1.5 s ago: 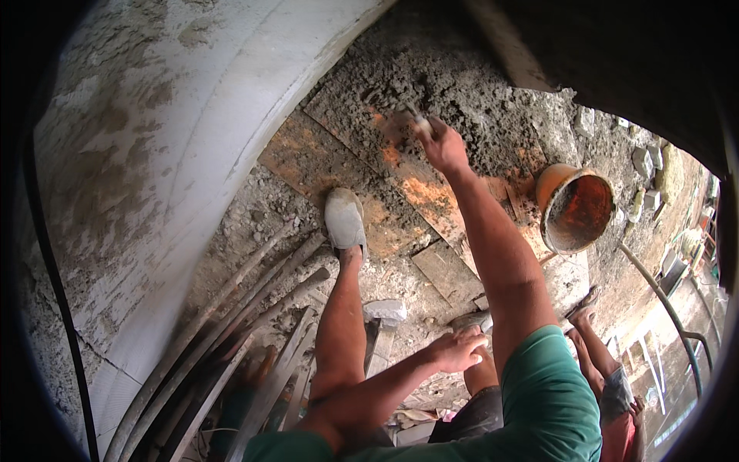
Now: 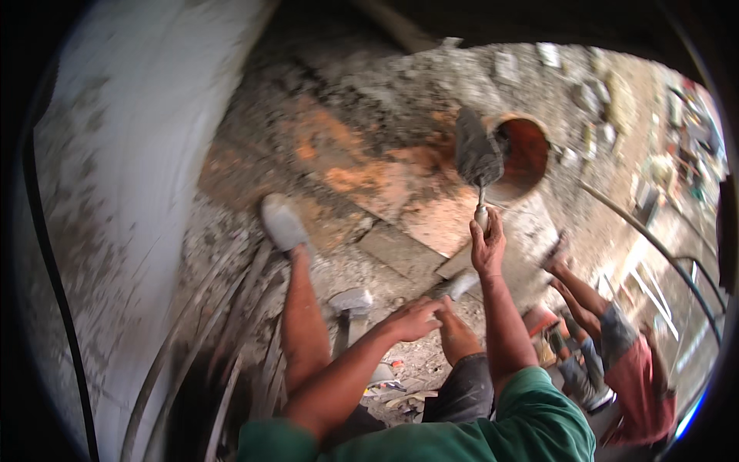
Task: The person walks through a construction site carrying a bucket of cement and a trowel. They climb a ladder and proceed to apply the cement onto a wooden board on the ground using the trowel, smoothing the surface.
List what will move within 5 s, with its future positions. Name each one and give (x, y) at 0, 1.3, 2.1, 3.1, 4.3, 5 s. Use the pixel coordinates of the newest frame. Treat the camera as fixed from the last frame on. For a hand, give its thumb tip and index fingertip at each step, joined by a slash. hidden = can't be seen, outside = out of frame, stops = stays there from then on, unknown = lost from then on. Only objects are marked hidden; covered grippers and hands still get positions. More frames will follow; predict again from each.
metal trowel with pale wooden handle: (479, 167) (307, 125) (313, 107) (554, 191) (292, 108) (532, 198)
left hand: (438, 325)/(440, 308) (444, 321)/(446, 300) (444, 321)/(447, 294) (440, 321)/(442, 305) stops
right hand: (470, 222)/(482, 210) (313, 141)/(322, 130) (319, 123)/(328, 112) (523, 236)/(539, 230) (310, 130)/(319, 120) (501, 240)/(516, 229)

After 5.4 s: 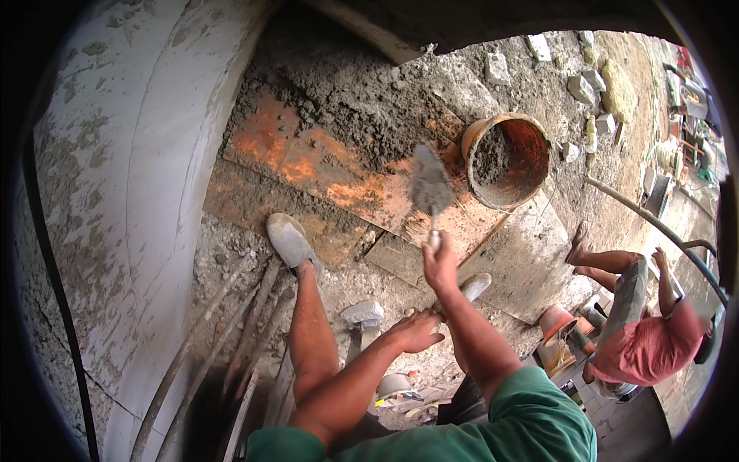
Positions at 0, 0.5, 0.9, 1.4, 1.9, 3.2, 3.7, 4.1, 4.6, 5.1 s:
metal trowel with pale wooden handle: (431, 194) (405, 150) (403, 137) (461, 192) (537, 192) (403, 206) (401, 203) (424, 222) (384, 136) (391, 126)
right hand: (430, 241)/(439, 232) (381, 180)/(392, 170) (385, 167)/(391, 163) (446, 242)/(454, 235) (500, 236)/(516, 230) (403, 255)/(413, 243) (403, 250)/(414, 236) (426, 262)/(435, 255) (383, 166)/(392, 161) (396, 149)/(401, 140)

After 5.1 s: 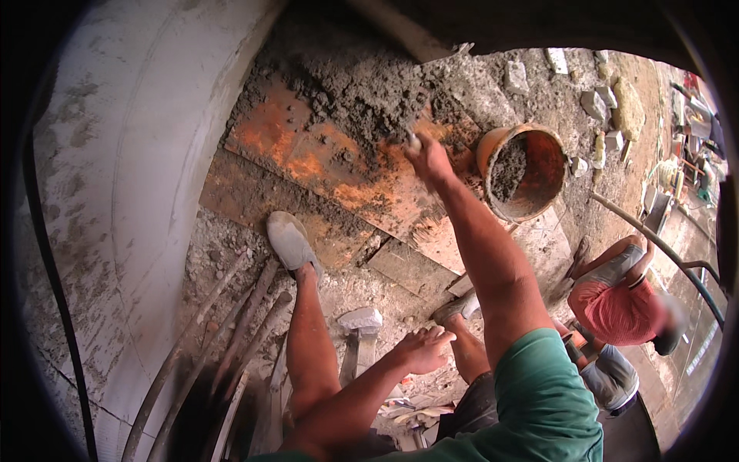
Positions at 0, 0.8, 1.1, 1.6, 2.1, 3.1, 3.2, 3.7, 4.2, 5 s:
metal trowel with pale wooden handle: (405, 128) (415, 136) (471, 173) (561, 201) (414, 126) (435, 137) (444, 143) (558, 204) (457, 149) (427, 132)
right hand: (409, 153)/(413, 143) (419, 177)/(425, 172) (465, 224)/(469, 214) (521, 237)/(540, 230) (424, 156)/(429, 157) (443, 181)/(449, 176) (450, 190)/(454, 185) (535, 251)/(551, 238) (440, 189)/(452, 184) (420, 177)/(431, 169)

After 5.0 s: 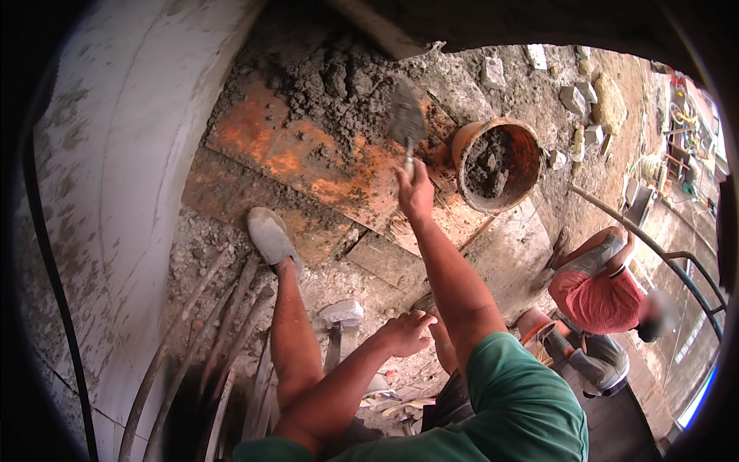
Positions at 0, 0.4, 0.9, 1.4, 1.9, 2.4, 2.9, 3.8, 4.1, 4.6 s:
metal trowel with pale wooden handle: (408, 125) (391, 99) (379, 94) (385, 102) (447, 182) (543, 191) (382, 147) (375, 123) (485, 190) (500, 180)
right hand: (400, 169)/(411, 161) (396, 122)/(405, 114) (381, 111)/(386, 108) (386, 130)/(390, 126) (459, 231)/(456, 228) (502, 234)/(520, 225) (382, 185)/(387, 181) (388, 163)/(393, 170) (474, 242)/(477, 231) (466, 229)/(482, 218)

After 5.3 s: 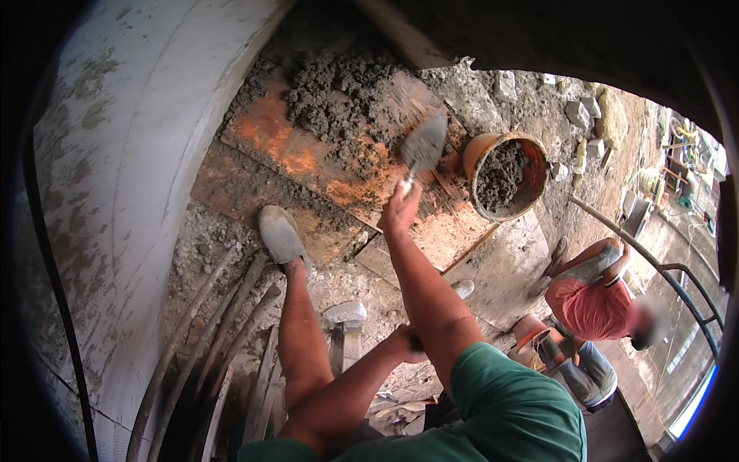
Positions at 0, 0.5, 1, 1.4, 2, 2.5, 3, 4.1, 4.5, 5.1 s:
metal trowel with pale wooden handle: (423, 150) (391, 136) (344, 105) (365, 112) (517, 213) (461, 194) (325, 134) (495, 203) (535, 198) (347, 96)
left hand: (439, 353)/(441, 334) (451, 354)/(455, 334) (447, 356)/(451, 335) (443, 355)/(447, 335) (435, 353)/(438, 328) (428, 367)/(432, 344) (450, 347)/(452, 335) (432, 363)/(434, 339) stops
right hand: (394, 182)/(403, 179) (356, 162)/(366, 160) (326, 114)/(338, 110) (346, 138)/(356, 137) (486, 254)/(497, 246) (431, 241)/(442, 236) (287, 165)/(298, 161) (467, 249)/(472, 243) (495, 238)/(509, 234) (354, 120)/(364, 119)

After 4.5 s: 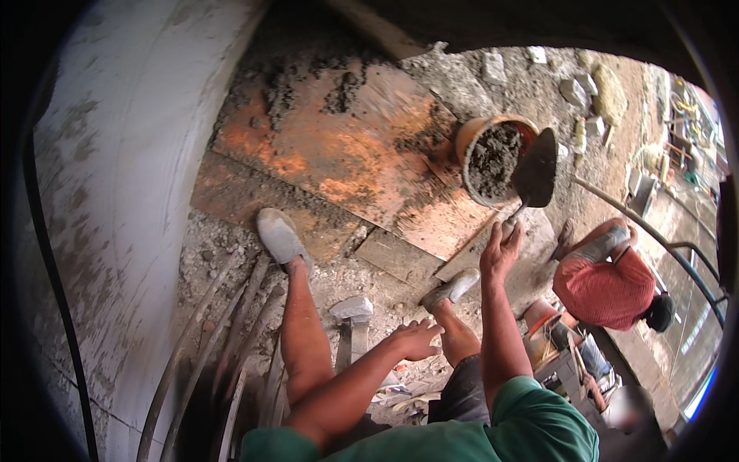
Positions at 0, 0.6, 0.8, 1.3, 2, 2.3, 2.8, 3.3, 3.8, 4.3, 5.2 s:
metal trowel with pale wooden handle: (532, 181) (332, 93) (314, 99) (307, 87) (311, 97) (364, 131) (539, 212) (495, 179) (381, 80) (351, 68) (401, 167)
right hand: (494, 225)/(508, 219) (340, 116)/(352, 115) (325, 130)/(334, 131) (307, 105)/(317, 105) (324, 128)/(333, 132) (380, 178)/(388, 181) (510, 257)/(517, 251) (474, 236)/(481, 226) (389, 106)/(399, 103) (346, 78)/(360, 71) (416, 220)/(421, 211)

